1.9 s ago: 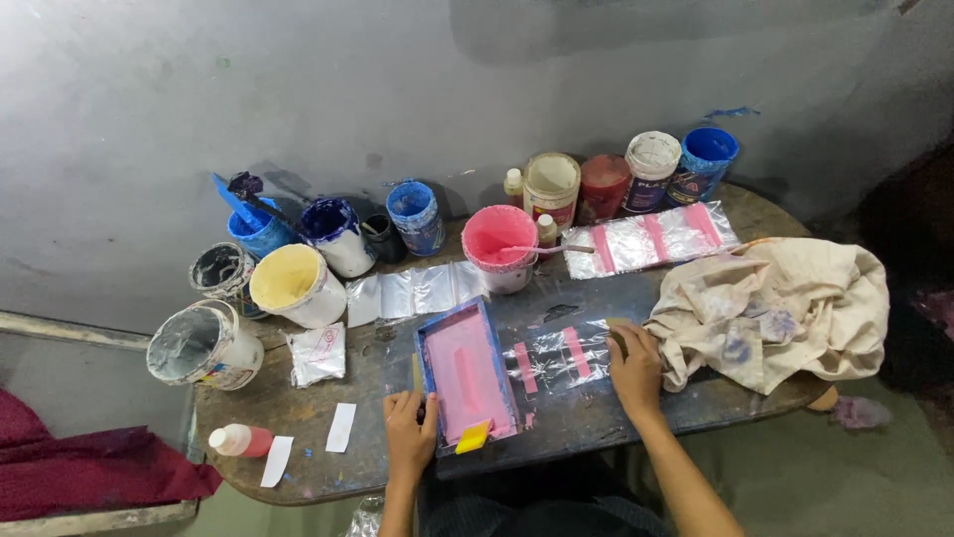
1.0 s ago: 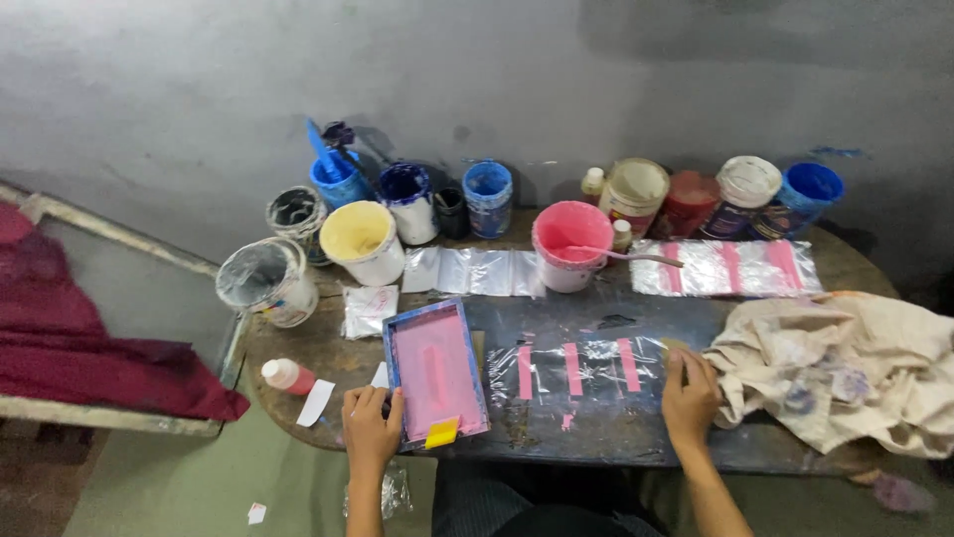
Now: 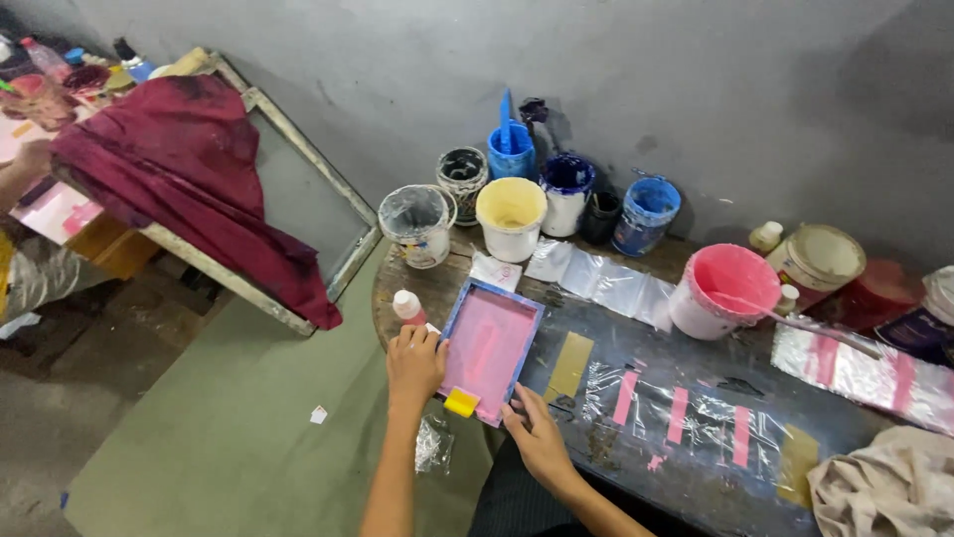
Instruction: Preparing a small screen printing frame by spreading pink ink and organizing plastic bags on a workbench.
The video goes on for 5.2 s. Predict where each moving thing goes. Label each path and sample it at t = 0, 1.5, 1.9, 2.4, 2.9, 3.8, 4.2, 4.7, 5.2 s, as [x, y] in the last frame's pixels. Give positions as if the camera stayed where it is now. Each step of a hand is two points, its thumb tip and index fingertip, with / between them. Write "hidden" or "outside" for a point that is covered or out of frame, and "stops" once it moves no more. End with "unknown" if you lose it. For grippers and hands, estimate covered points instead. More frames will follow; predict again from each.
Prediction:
small blue screen printing frame with pink ink: [489, 351] [464, 343] stops
clear plastic bag strip with three pink stripes: [678, 415] [675, 411] [671, 412] [674, 401] [751, 394] [896, 382] [893, 380] stops
stained cream cloth: [887, 489] [887, 489] [887, 489] [887, 489] [887, 489] [887, 489] [887, 489] outside outside
left hand: [446, 343]/[435, 342] [590, 366]/[595, 347] [587, 373]/[582, 365] [588, 362]/[588, 364] [664, 352]/[653, 339] [787, 355]/[798, 345] [792, 359]/[799, 334] [722, 431]/[731, 414] [765, 493]/[768, 490]
right hand: [506, 407]/[514, 383] [808, 451]/[804, 435] [775, 434]/[780, 424] [786, 437]/[785, 432] [881, 440]/[900, 431] outside outside [812, 480]/[833, 462] [815, 510]/[810, 502]

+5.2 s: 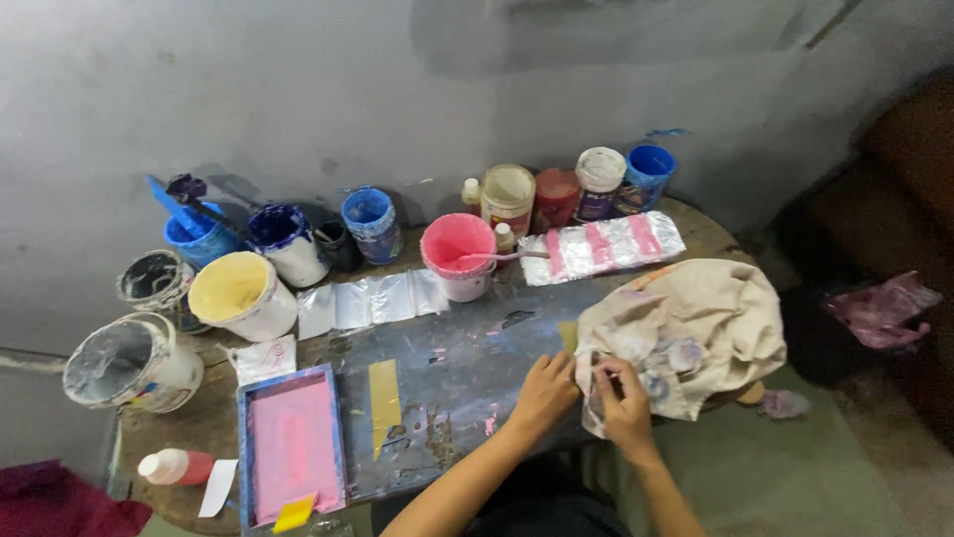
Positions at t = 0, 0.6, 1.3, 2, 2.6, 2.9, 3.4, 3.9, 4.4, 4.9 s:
left hand: [575, 382]/[576, 379] [587, 375]/[587, 379] [583, 382]/[583, 378] [579, 377]/[578, 373] [571, 374]/[570, 377] [571, 375]/[569, 374] [581, 370]/[579, 355] [555, 378]/[557, 376] [569, 375]/[569, 365] [571, 372]/[574, 362]
right hand: [601, 374]/[598, 370] [580, 371]/[579, 367] [586, 358]/[580, 355] [575, 356]/[574, 355] [565, 366]/[565, 363] [564, 362]/[568, 360] [575, 378]/[580, 369] [580, 371]/[580, 369] [556, 382]/[556, 372] [562, 367]/[569, 369]

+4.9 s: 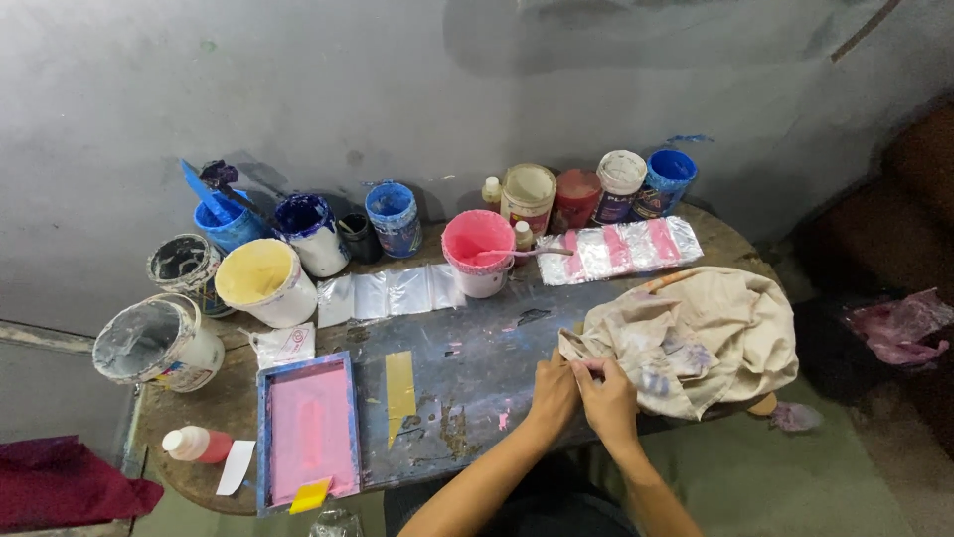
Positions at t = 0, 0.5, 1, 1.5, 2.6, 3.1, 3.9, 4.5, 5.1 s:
stained cream cloth: [690, 340] [680, 347] [634, 364] [632, 363] [624, 360] [622, 357] [643, 372] [643, 373] [634, 371]
left hand: [583, 371]/[586, 361] [549, 389]/[541, 381] [443, 392]/[442, 383] [443, 393]/[443, 380] [447, 392]/[446, 380] [445, 392]/[441, 379] [400, 394]/[415, 382] [394, 400]/[402, 412] [397, 396]/[410, 406]
right hand: [576, 364]/[582, 367] [584, 366]/[580, 368] [484, 411]/[482, 403] [494, 410]/[482, 393] [479, 354]/[476, 334] [482, 356]/[475, 336] [508, 428]/[492, 395] [498, 421]/[489, 392] [498, 393]/[492, 369]

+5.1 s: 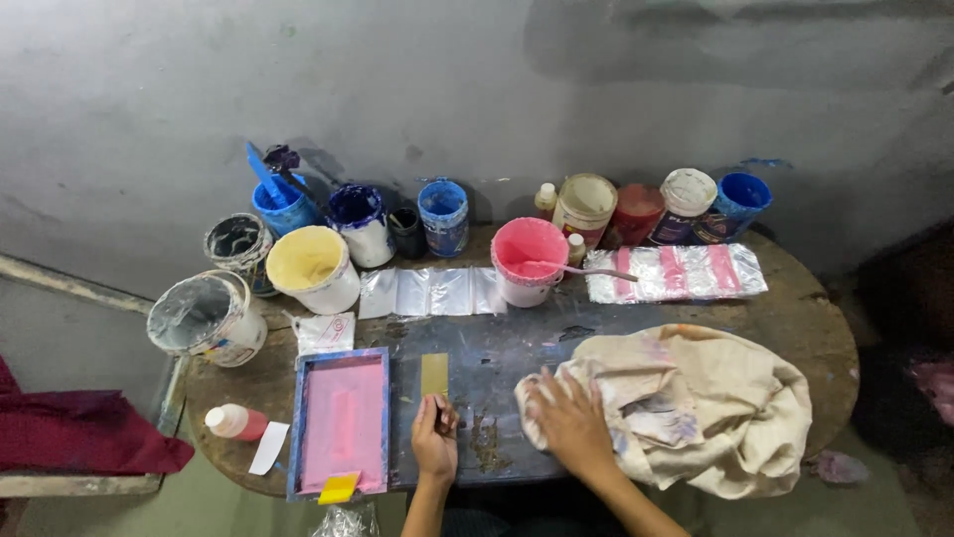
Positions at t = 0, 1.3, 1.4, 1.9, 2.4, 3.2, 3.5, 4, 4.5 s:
stained cream cloth: [680, 406] [722, 407] [728, 409] [688, 396] [684, 396] [686, 413] [704, 413] [628, 414] [625, 414]
right hand: [532, 409]/[527, 383] [574, 364]/[571, 347] [578, 369]/[574, 347] [530, 364]/[527, 348] [523, 357]/[518, 342] [524, 431]/[515, 388] [552, 425]/[542, 386] [460, 419]/[468, 396] [461, 439]/[476, 416]

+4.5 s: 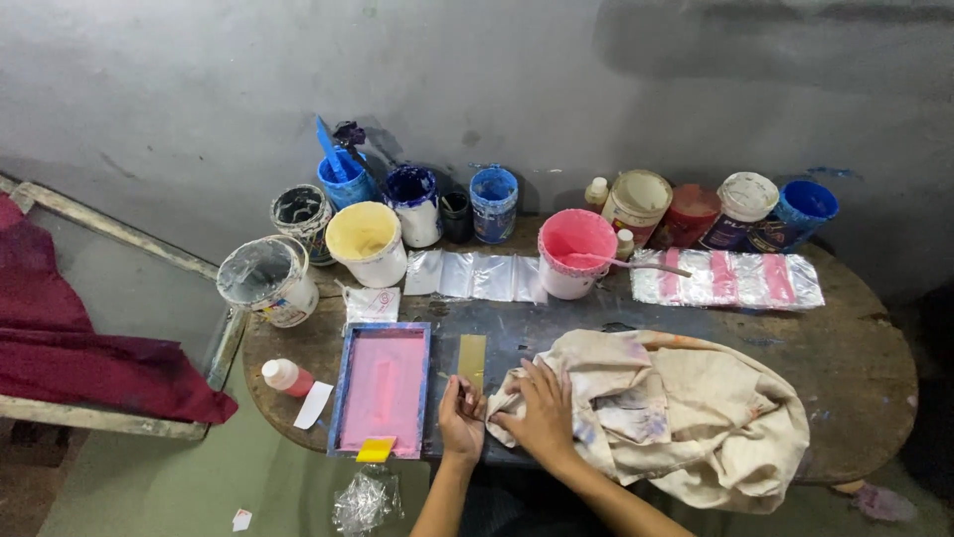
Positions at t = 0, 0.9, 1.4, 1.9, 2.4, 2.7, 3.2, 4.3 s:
stained cream cloth: [662, 413] [803, 418] [813, 414] [718, 399] [736, 398] [738, 397] [703, 394] [678, 395]
left hand: [454, 377]/[466, 389] [453, 377]/[465, 387] [455, 377]/[466, 389] [463, 376]/[471, 390] [462, 377]/[469, 389] [467, 374]/[475, 382] [474, 374]/[483, 386] [486, 378]/[500, 390]
right hand: [493, 418]/[510, 398] [663, 331]/[673, 326] [673, 341]/[686, 333] [560, 401]/[569, 382] [581, 366]/[591, 341] [587, 347]/[595, 324] [539, 357]/[554, 327] [518, 367]/[526, 334]

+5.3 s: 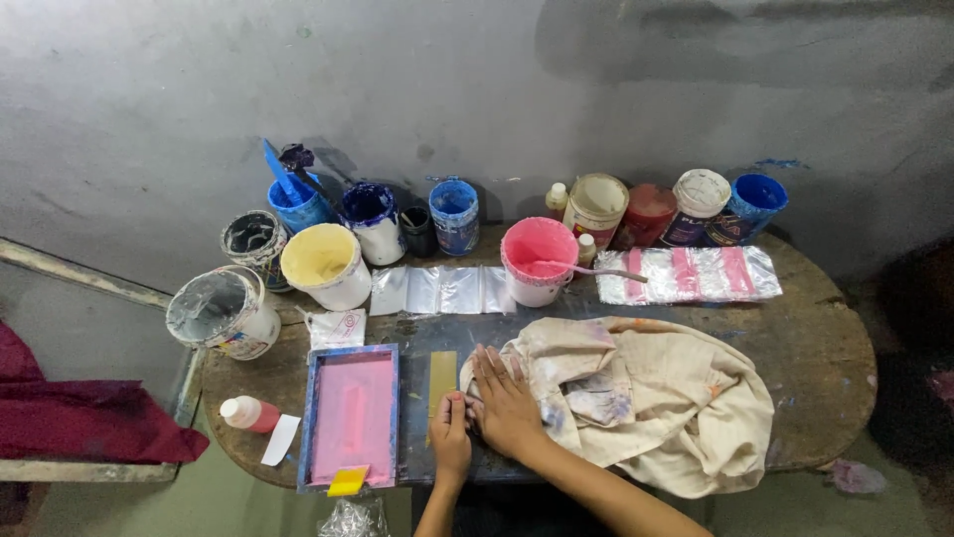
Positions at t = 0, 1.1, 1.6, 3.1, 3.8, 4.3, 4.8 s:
stained cream cloth: [630, 398] [629, 401] [635, 403] [573, 385] [610, 393] [707, 400] [642, 403]
left hand: [456, 396]/[471, 407] [455, 398]/[467, 410] [438, 403]/[455, 404] [436, 406]/[442, 400] stops
right hand: [469, 401]/[472, 358] [526, 375]/[532, 350] [477, 394]/[471, 373] [410, 372]/[403, 345] [468, 396]/[458, 366] [552, 355]/[543, 327] [501, 449]/[488, 429]

